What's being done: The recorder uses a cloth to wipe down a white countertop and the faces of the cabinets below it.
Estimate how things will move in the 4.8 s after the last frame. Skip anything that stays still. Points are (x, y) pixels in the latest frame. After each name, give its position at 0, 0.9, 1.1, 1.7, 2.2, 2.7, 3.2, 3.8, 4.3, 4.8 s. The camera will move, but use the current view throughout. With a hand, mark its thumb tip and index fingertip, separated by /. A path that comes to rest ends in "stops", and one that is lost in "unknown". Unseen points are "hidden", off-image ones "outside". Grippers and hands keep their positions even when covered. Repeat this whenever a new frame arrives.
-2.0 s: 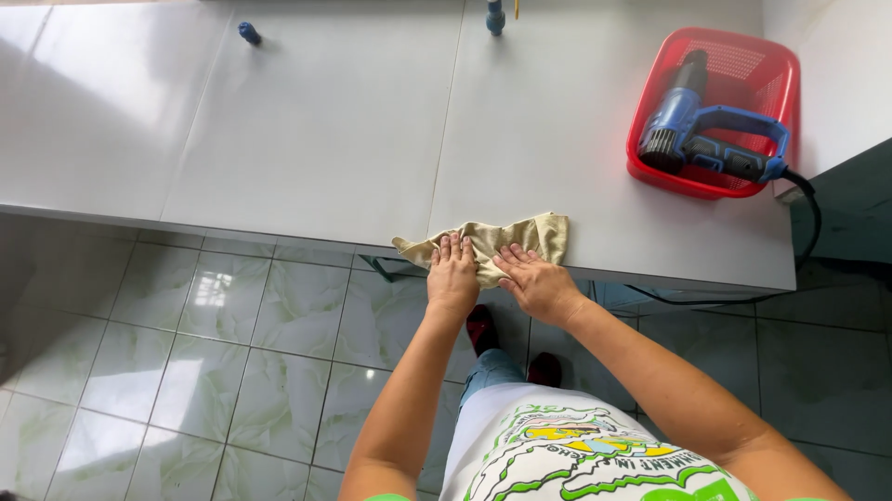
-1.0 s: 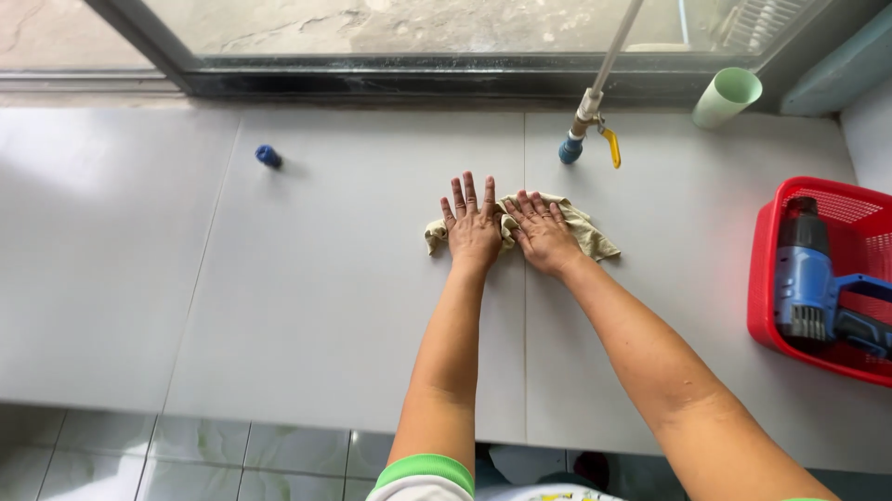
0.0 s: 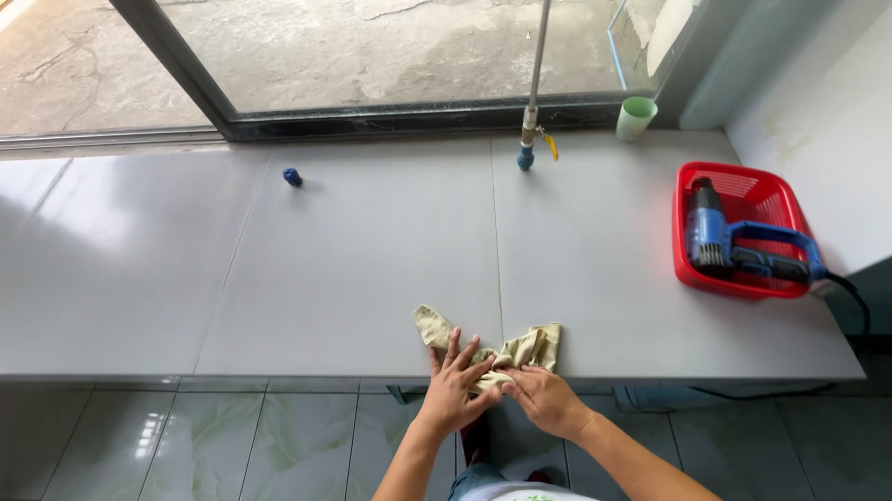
pale yellow cloth: (491, 354) (444, 323) (435, 309) (420, 159) (414, 182) (371, 352) (356, 327) (355, 181) (361, 153) (332, 227)
left hand: (494, 380)/(495, 353) (446, 360)/(430, 326) (437, 341)/(425, 308) (420, 158)/(418, 140) (398, 206)/(397, 195) (352, 388)/(347, 370) (356, 344)/(343, 313) (351, 180)/(350, 162) (356, 157)/(355, 138) (313, 255)/(316, 238)
right hand: (505, 386)/(498, 370) (466, 355)/(455, 327) (447, 332)/(434, 308) (428, 164)/(425, 146) (421, 202)/(418, 197) (380, 386)/(374, 380) (353, 346)/(351, 321) (359, 186)/(362, 170) (362, 162)/(368, 148) (320, 263)/(325, 243)

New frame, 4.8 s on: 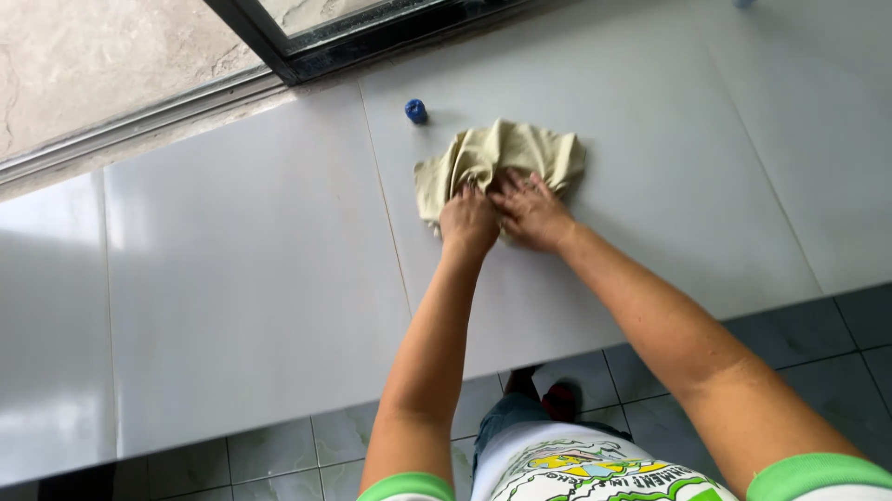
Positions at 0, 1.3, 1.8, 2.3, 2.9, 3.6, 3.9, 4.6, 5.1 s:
pale yellow cloth: (498, 170) (436, 181) (430, 167) (415, 316) (393, 337) (352, 147) (353, 152) (340, 376) (337, 338)
left hand: (486, 212)/(476, 189) (430, 172)/(410, 141) (422, 179)/(410, 152) (419, 367)/(405, 334) (388, 344)/(367, 312) (346, 143)/(330, 116) (344, 177)/(334, 143) (339, 428)/(321, 387) (332, 351)/(316, 319)
right hand: (499, 220)/(490, 192) (436, 175)/(426, 145) (428, 178)/(429, 147) (412, 367)/(408, 328) (388, 347)/(375, 315) (342, 148)/(335, 120) (348, 172)/(352, 143) (337, 436)/(332, 396) (330, 356)/(322, 324)

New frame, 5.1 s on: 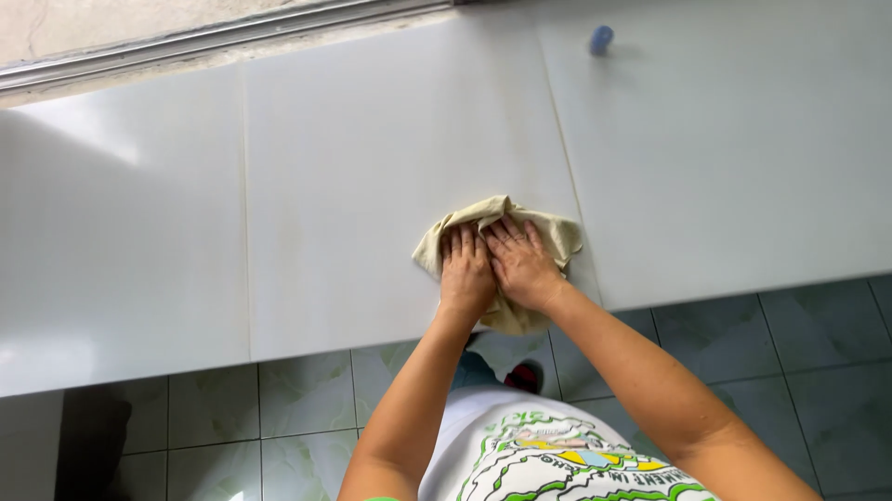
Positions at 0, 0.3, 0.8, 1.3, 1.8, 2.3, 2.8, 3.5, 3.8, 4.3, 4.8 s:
pale yellow cloth: (499, 248) (469, 138) (451, 65) (437, 142) (409, 293) (373, 174) (365, 52) (342, 153) (562, 174) (872, 172) (830, 83)
left hand: (490, 261)/(476, 228) (462, 139)/(446, 110) (445, 58)/(436, 29) (433, 181)/(416, 146) (403, 350)/(383, 312) (376, 193)/(353, 163) (364, 57)/(350, 27) (346, 201)/(323, 161) (555, 226)/(535, 195) (870, 220)/(833, 184) (821, 75)/(808, 38)
right hand: (493, 263)/(484, 232) (462, 140)/(457, 113) (448, 63)/(448, 38) (435, 184)/(431, 149) (401, 352)/(395, 316) (376, 192)/(365, 165) (367, 56)/(362, 27) (345, 197)/(346, 162) (569, 232)/(555, 191) outside/(874, 173) (823, 74)/(812, 35)

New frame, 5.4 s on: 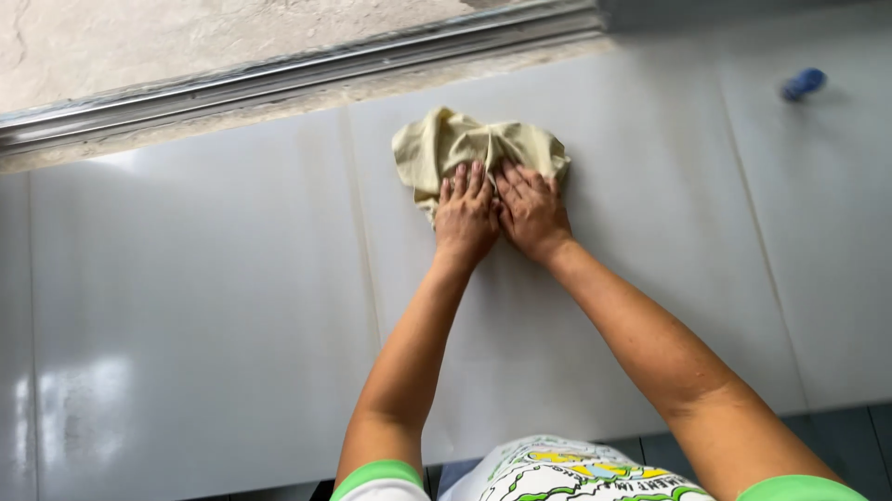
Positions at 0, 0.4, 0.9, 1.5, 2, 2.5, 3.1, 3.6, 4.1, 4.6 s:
pale yellow cloth: (477, 159) (499, 307) (566, 259) (573, 98) (619, 214) (686, 306) (724, 107) (733, 104) (805, 275) outside
left hand: (496, 202)/(485, 172) (533, 362)/(524, 330) (584, 288)/(582, 247) (590, 109)/(588, 76) (633, 252)/(630, 217) (714, 335)/(706, 299) (746, 103)/(748, 63) (759, 113)/(757, 80) (803, 339)/(820, 299) outside
right hand: (499, 201)/(497, 168) (539, 363)/(532, 336) (588, 287)/(591, 249) (594, 120)/(598, 88) (653, 271)/(654, 233) (726, 354)/(718, 320) (750, 108)/(753, 77) (757, 140)/(766, 107) (861, 340)/(855, 330) outside

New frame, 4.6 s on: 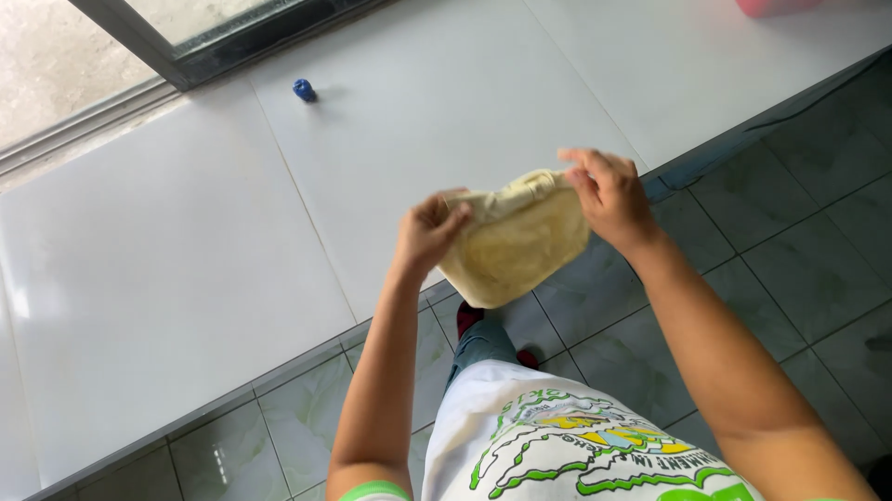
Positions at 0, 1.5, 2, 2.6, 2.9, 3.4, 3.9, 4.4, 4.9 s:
pale yellow cloth: (513, 239) (515, 88) (686, 154) (618, 97) (546, 23) (560, 28) (713, 107) (691, 47) outside
left hand: (478, 215)/(479, 199) (515, 124)/(497, 105) (667, 153)/(649, 152) (618, 118)/(593, 90) (550, 37)/(528, 15) (556, 58)/(541, 34) (719, 140)/(698, 111) (698, 60)/(678, 35) outside
right hand: (567, 173)/(561, 172) (528, 108)/(518, 98) (702, 133)/(694, 128) (615, 113)/(595, 95) (547, 40)/(532, 22) (563, 49)/(546, 28) (734, 126)/(712, 101) (698, 64)/(683, 37) outside

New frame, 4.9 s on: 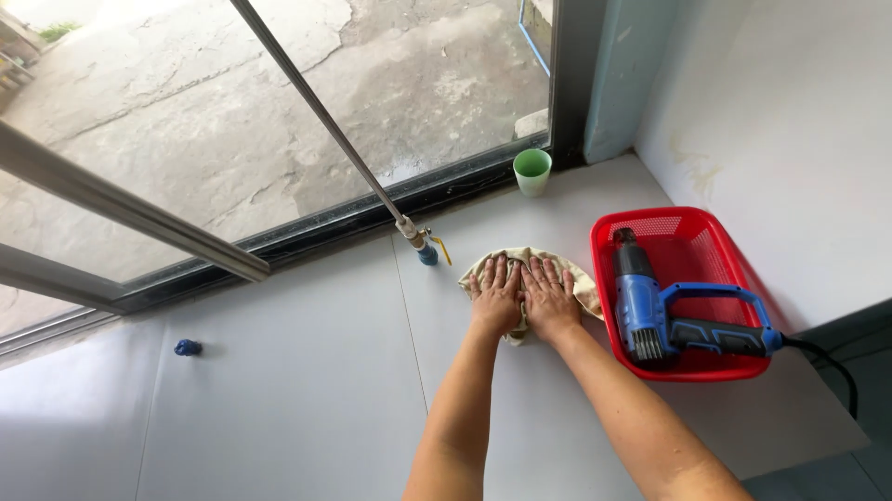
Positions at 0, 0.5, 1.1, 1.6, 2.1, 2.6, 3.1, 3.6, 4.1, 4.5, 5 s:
pale yellow cloth: (527, 284) (561, 379) (736, 435) outside outside (741, 484) (773, 487) outside outside (705, 498) (686, 481)
left hand: (520, 290)/(516, 261) (585, 411)/(565, 368) (729, 473)/(713, 424) outside outside outside/(725, 489) outside/(752, 498) outside outside outside/(696, 500) (706, 488)/(667, 482)
right hand: (529, 295)/(526, 266) (587, 410)/(576, 372) (760, 469)/(732, 434) outside outside (790, 497)/(752, 490) (807, 500)/(762, 499) outside outside outside outside

